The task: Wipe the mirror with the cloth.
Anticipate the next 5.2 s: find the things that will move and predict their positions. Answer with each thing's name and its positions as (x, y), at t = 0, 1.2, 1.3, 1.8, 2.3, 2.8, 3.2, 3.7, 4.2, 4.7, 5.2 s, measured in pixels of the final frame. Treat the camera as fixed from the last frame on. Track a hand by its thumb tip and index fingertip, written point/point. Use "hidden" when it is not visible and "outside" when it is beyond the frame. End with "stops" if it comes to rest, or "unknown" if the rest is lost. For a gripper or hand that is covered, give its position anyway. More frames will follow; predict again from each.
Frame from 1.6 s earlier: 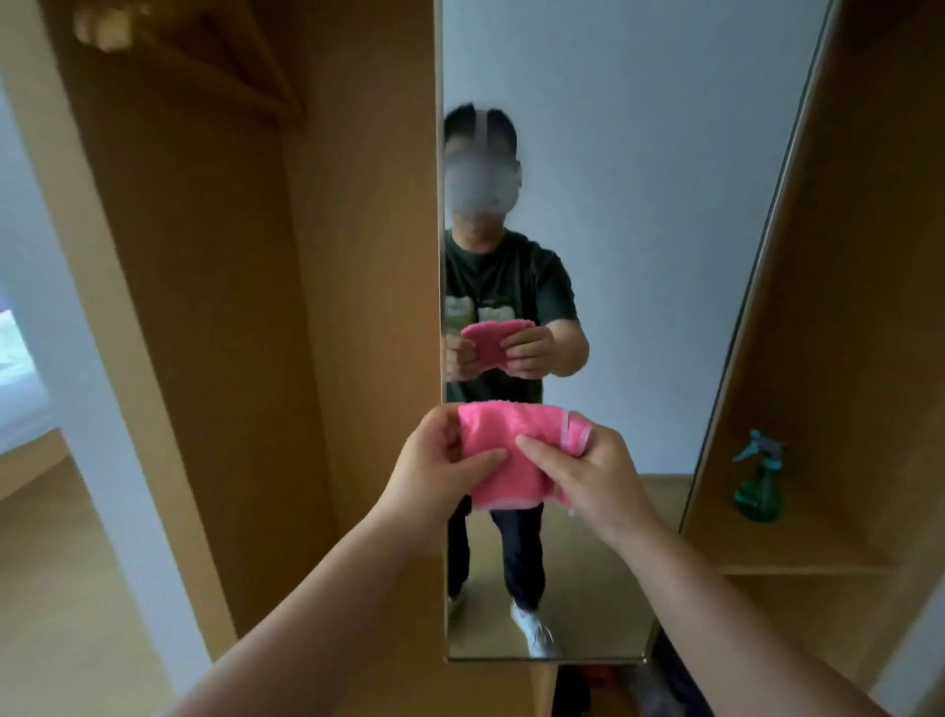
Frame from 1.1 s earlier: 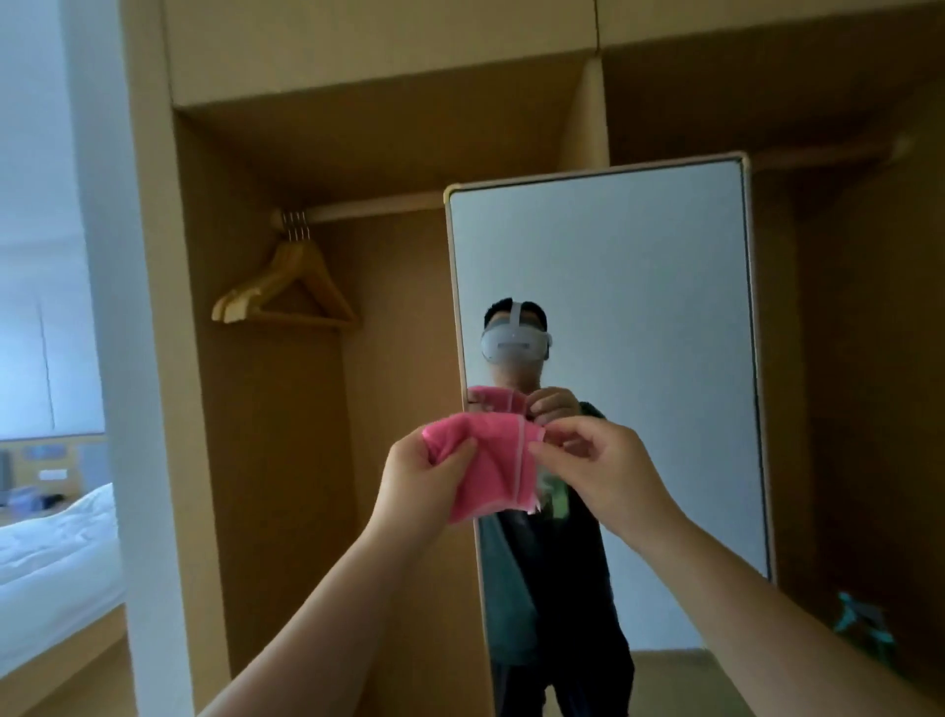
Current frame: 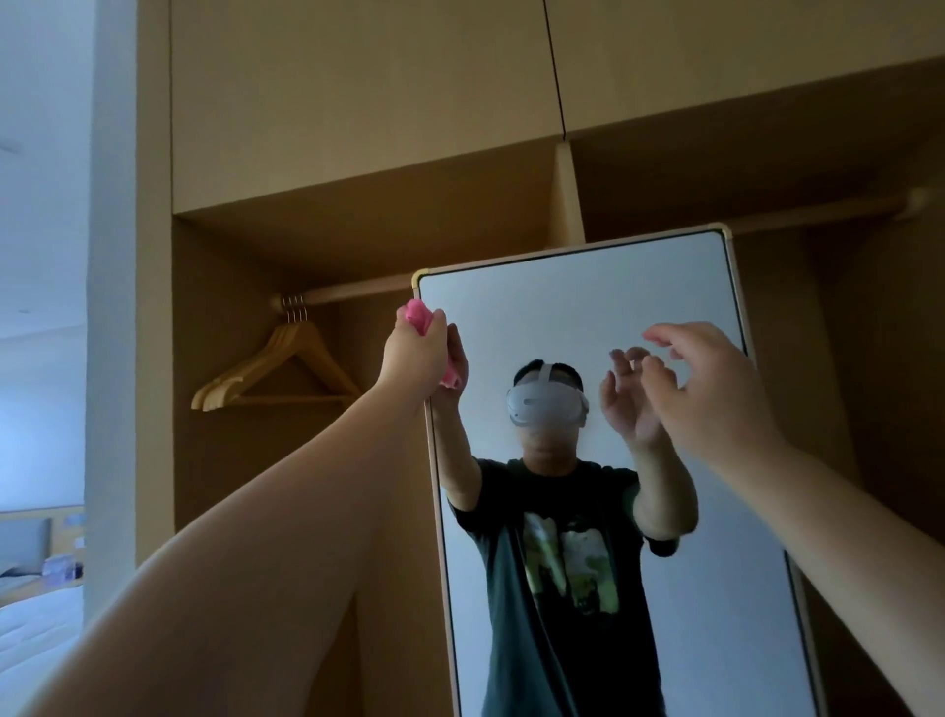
pink cloth: (424, 325) (441, 412) (440, 418) (441, 461) (445, 514) (452, 574) (454, 616) (458, 669) outside outside outside
left hand: (431, 308)/(426, 316) (455, 401)/(432, 388) (457, 410)/(434, 398) (462, 460)/(438, 442) (457, 511)/(442, 488) (461, 573)/(454, 547) (463, 623)/(465, 588) (466, 683)/(462, 640) outside/(483, 712) outside outside
right hand: (650, 355)/(642, 331) (709, 462)/(745, 419) (708, 475)/(741, 428) (709, 515)/(739, 471) (715, 571)/(755, 510) (730, 634)/(769, 565) (737, 662)/(771, 593) (746, 706)/(789, 629) outside/(822, 706) outside outside

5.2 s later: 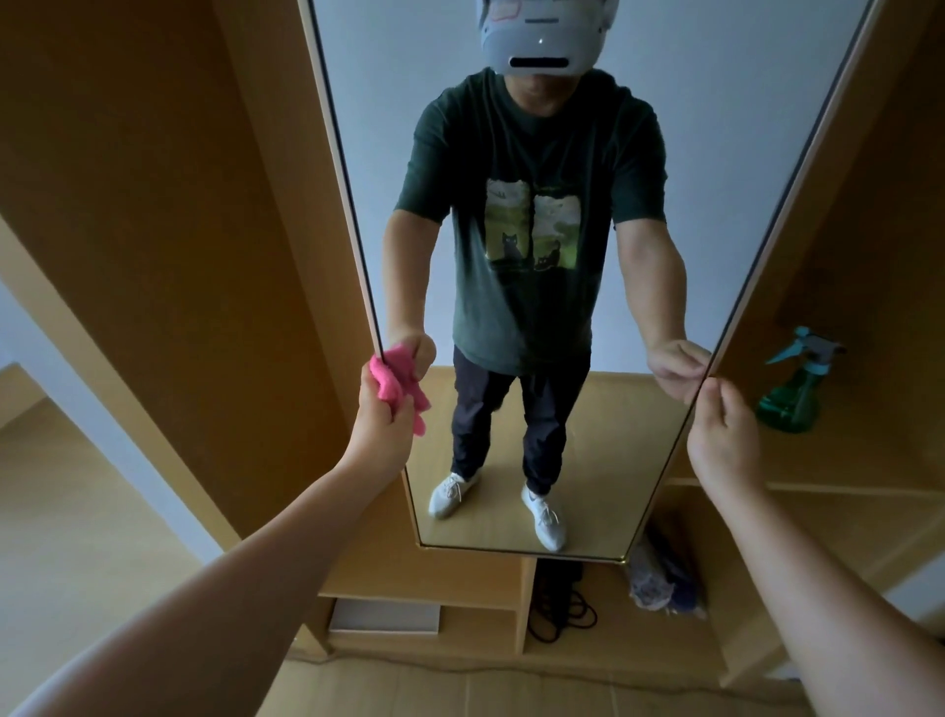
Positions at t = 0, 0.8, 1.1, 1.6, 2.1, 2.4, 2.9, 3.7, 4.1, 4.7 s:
pink cloth: (390, 384) (398, 435) (402, 452) (407, 478) (414, 510) (417, 527) (417, 543) (462, 560) (506, 562) (568, 569)
left hand: (396, 395)/(403, 361) (407, 443)/(404, 412) (409, 460)/(411, 432) (414, 484)/(420, 462) (419, 511)/(422, 490) (422, 529)/(425, 505) (420, 544)/(424, 527) (480, 581)/(459, 542) (529, 584)/(489, 541) (588, 590)/(546, 549)
right hand: (712, 381)/(692, 378) (684, 439)/(671, 438) (676, 457)/(663, 459) (662, 493)/(651, 489) (645, 517)/(641, 505) (641, 529)/(635, 512) (642, 533)/(634, 523) (642, 527)/(632, 522) (642, 534)/(644, 548) (645, 529)/(645, 540)

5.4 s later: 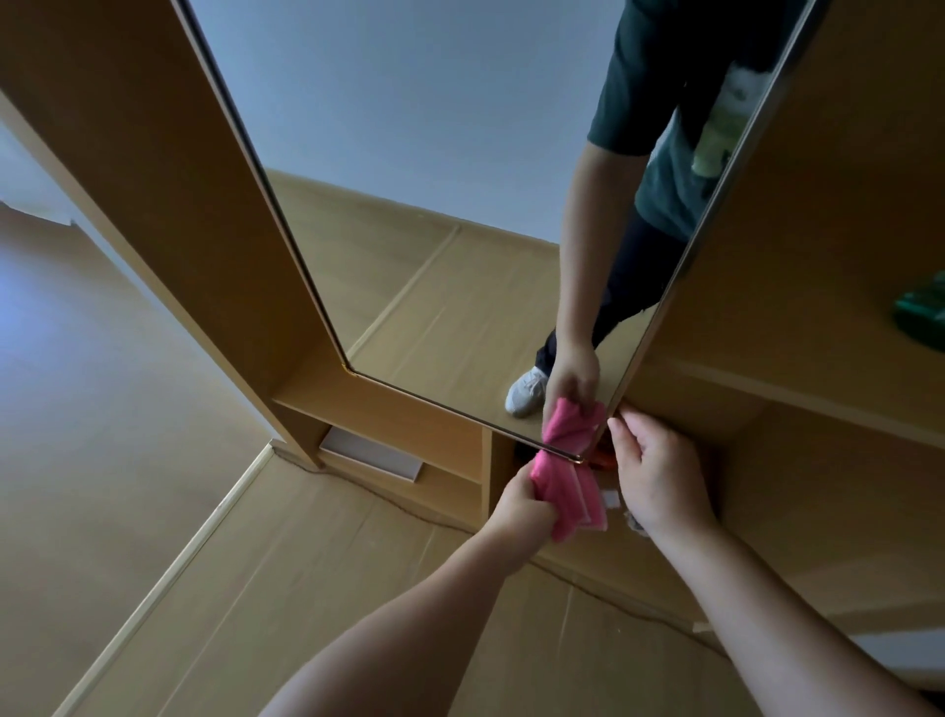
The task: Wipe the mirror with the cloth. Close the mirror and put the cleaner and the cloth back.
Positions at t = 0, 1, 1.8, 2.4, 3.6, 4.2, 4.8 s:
full-length framed mirror: (487, 192) (487, 192) outside outside outside outside hidden

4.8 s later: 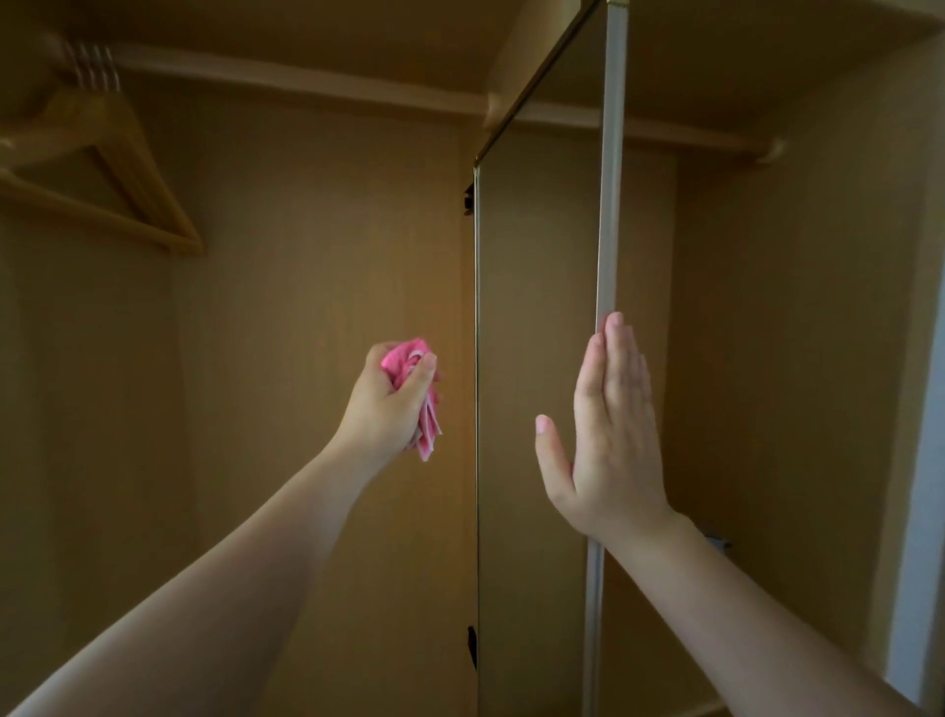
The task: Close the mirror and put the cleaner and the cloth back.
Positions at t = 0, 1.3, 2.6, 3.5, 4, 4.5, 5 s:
pink cloth: (415, 384) (384, 405) (786, 532) (696, 536) (734, 585) outside outside
full-length framed mirror: (542, 399) (497, 419) (544, 481) stops
green spray bottle: (718, 545) (718, 545) (718, 545) (729, 578) (745, 562) (791, 692) outside
left hand: (429, 353)/(418, 352) (400, 375)/(394, 374) (817, 510)/(770, 500) (704, 523)/(691, 518) (740, 567)/(718, 553) outside outside
right hand: (543, 405)/(594, 327) (502, 392)/(530, 325) (911, 552)/(876, 517) (707, 549)/(703, 547) (722, 533)/(711, 519) (750, 622)/(718, 576) outside

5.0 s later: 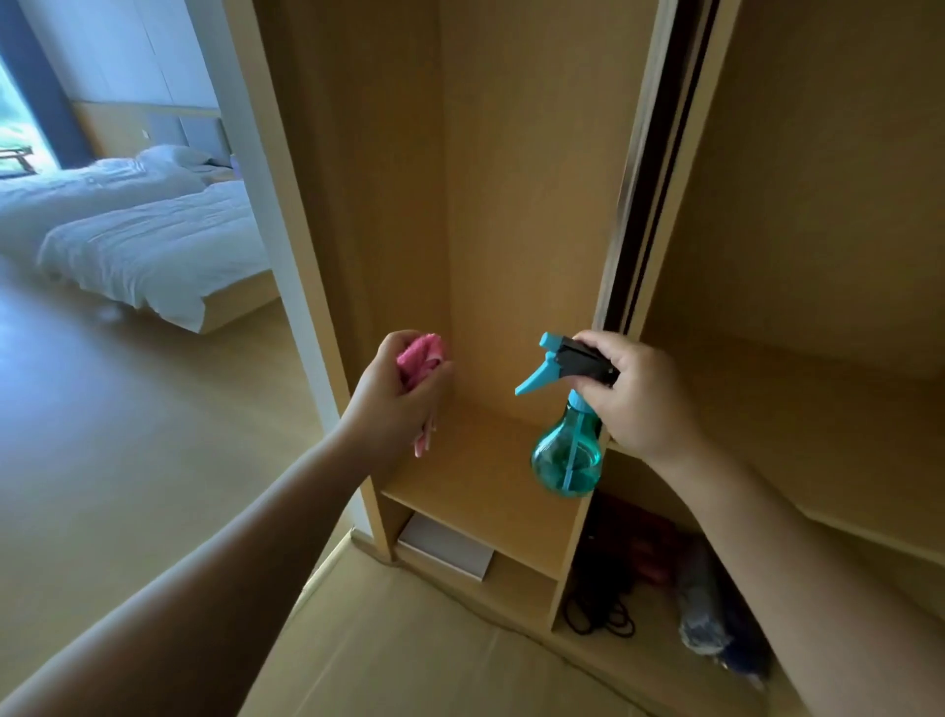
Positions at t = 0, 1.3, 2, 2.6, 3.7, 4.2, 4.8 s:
pink cloth: (421, 373) (399, 391) (418, 550) (438, 556) (448, 564) (441, 564) (442, 574)
green spray bottle: (569, 429) (455, 452) (463, 590) (500, 594) (514, 583) (522, 573) (522, 573)
left hand: (449, 364)/(433, 340) (410, 402)/(411, 379) (425, 560)/(427, 544) (442, 561)/(445, 550) (451, 570)/(456, 557) (444, 570)/(448, 560) (431, 566)/(443, 557)
right hand: (567, 376)/(564, 343) (459, 432)/(460, 418) (467, 579)/(465, 571) (503, 583)/(503, 573) (509, 611)/(502, 582) (491, 594)/(489, 574) (447, 572)/(447, 563)

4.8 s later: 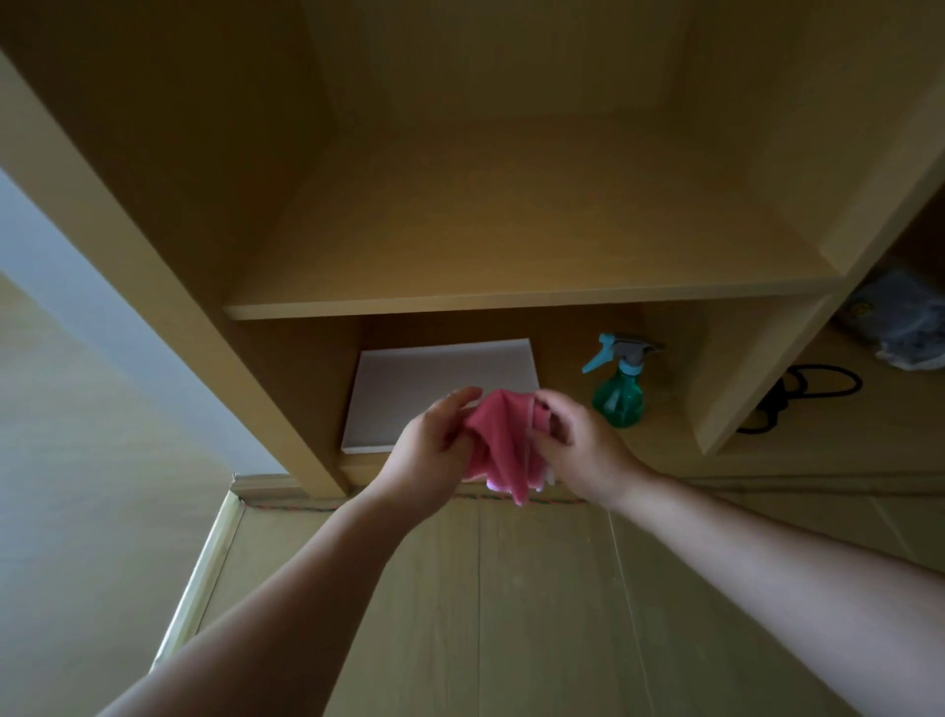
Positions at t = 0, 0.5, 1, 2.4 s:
pink cloth: (506, 439) (486, 439) (459, 419) (457, 403)
left hand: (468, 436)/(492, 398) (449, 400)/(458, 402) (404, 406)/(427, 399) (419, 422)/(417, 393)
right hand: (518, 428)/(507, 408) (513, 432)/(508, 441) (496, 400)/(486, 400) (484, 410)/(487, 387)

